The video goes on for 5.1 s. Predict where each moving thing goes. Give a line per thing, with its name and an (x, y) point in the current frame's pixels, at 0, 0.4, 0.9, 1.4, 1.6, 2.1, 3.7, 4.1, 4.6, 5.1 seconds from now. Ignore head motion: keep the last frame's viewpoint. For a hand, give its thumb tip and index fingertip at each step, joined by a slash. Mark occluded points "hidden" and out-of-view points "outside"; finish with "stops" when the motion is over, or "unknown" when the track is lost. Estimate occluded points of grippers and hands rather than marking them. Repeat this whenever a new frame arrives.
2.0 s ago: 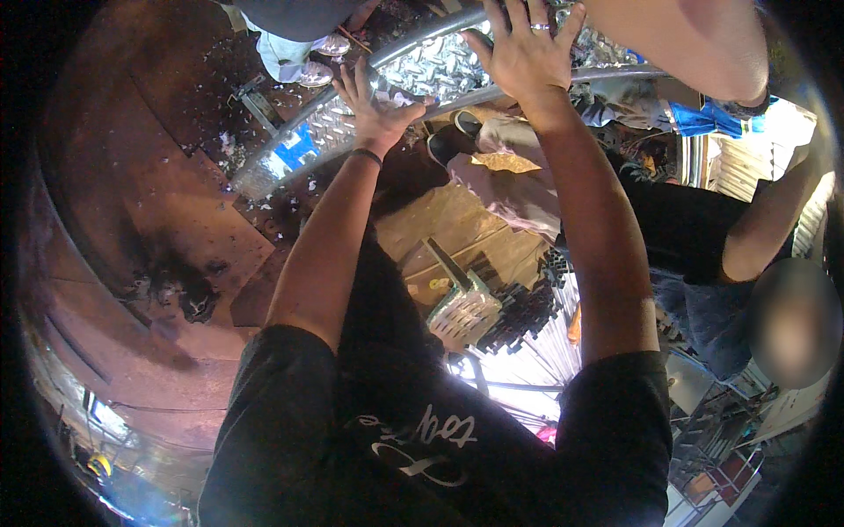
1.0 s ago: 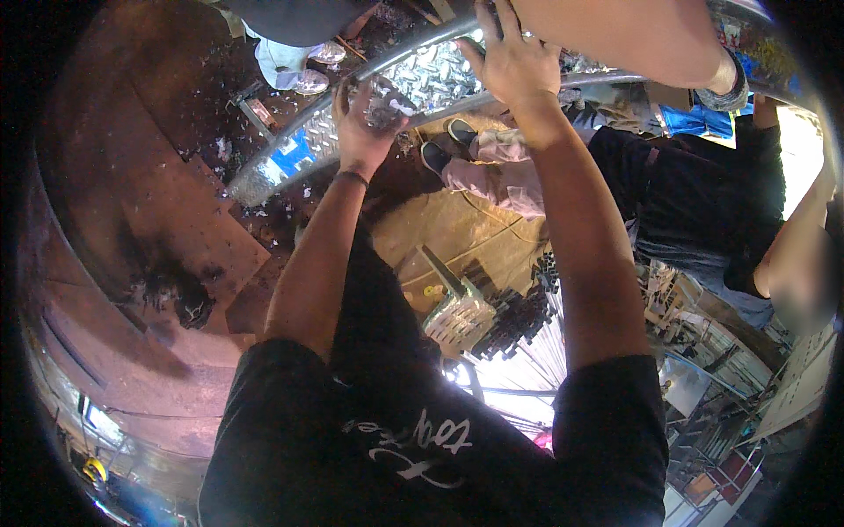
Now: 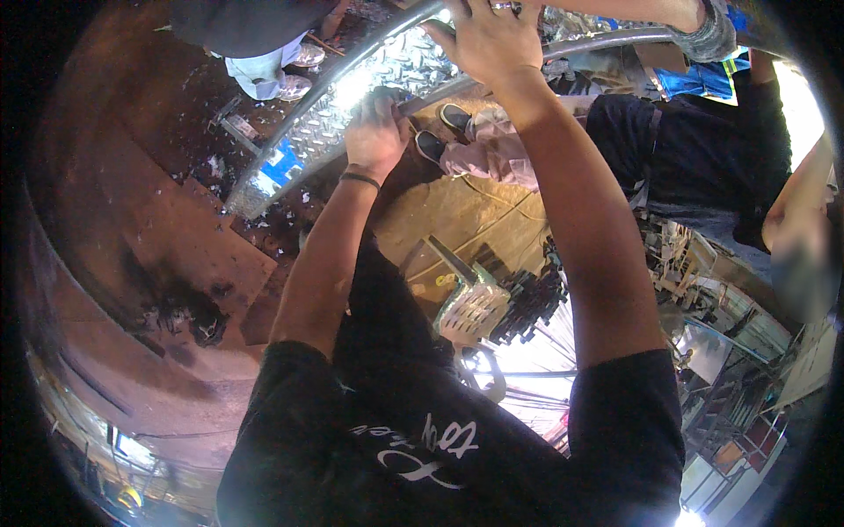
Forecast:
dirty grey rag: (381, 104) (379, 109) (386, 101) (385, 102) (388, 96) (396, 94) (392, 96) (385, 97) (392, 99) (394, 98)
left hand: (399, 114)/(387, 104) (397, 115)/(390, 103) (412, 105)/(412, 95) (403, 108)/(405, 99) (407, 107)/(410, 97) (410, 100)/(411, 91) (411, 94)/(404, 90) (405, 96)/(403, 93) (414, 107)/(414, 98) (412, 109)/(414, 100)
right hand: (428, 21)/outside (453, 19)/outside (441, 23)/outside (434, 21)/outside (433, 21)/outside (427, 24)/outside (424, 27)/outside unknown

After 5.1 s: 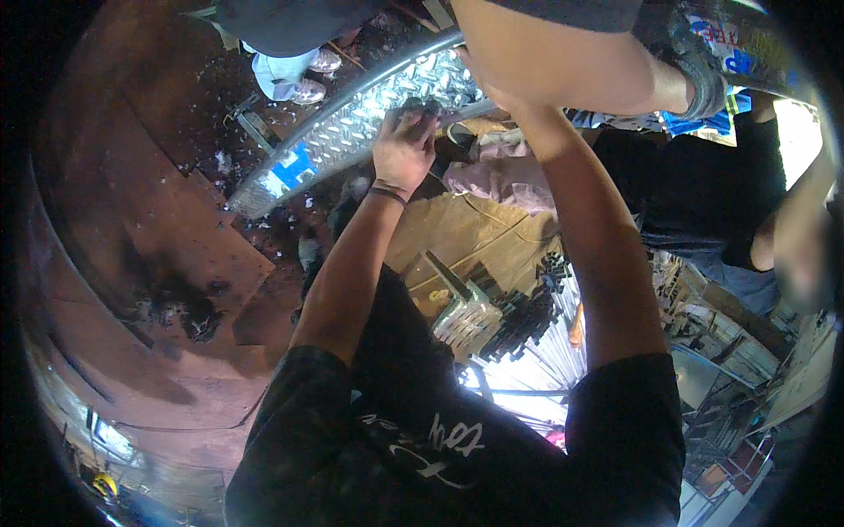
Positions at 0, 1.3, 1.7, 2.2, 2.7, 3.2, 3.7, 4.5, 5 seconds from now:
dirty grey rag: (415, 113) (417, 115) (414, 118) (417, 118) (414, 117) (393, 123) (380, 123) (361, 124) (385, 115)
left hand: (432, 126)/(435, 117) (433, 127)/(436, 121) (434, 126)/(435, 118) (435, 124)/(435, 111) (430, 129)/(429, 123) (393, 138)/(386, 116) (466, 181)/(453, 136) (378, 119)/(369, 113) (378, 115)/(372, 113)

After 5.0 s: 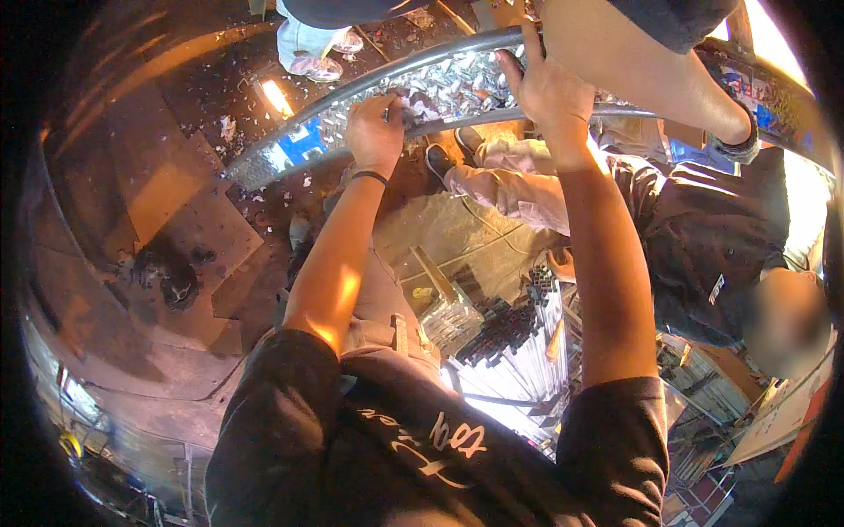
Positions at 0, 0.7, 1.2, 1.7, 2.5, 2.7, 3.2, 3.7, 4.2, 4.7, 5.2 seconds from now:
dirty grey rag: (407, 104) (401, 110) (407, 107) (405, 103) (402, 109) (397, 105) (394, 110) (391, 109) (388, 109) (392, 108) (407, 107)

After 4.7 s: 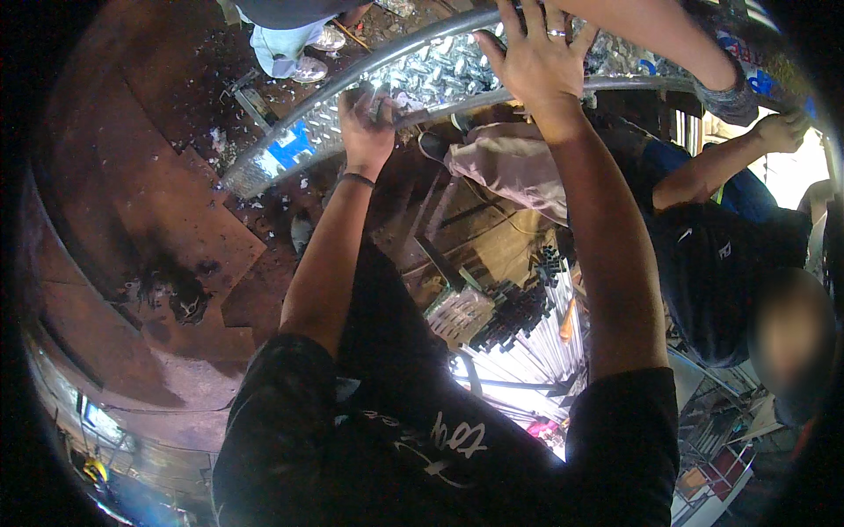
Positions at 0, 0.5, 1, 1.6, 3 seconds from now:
left hand: (389, 99)/(375, 92) (395, 98)/(376, 91) (387, 109)/(383, 92) (378, 115)/(378, 99) (381, 110)/(383, 107)

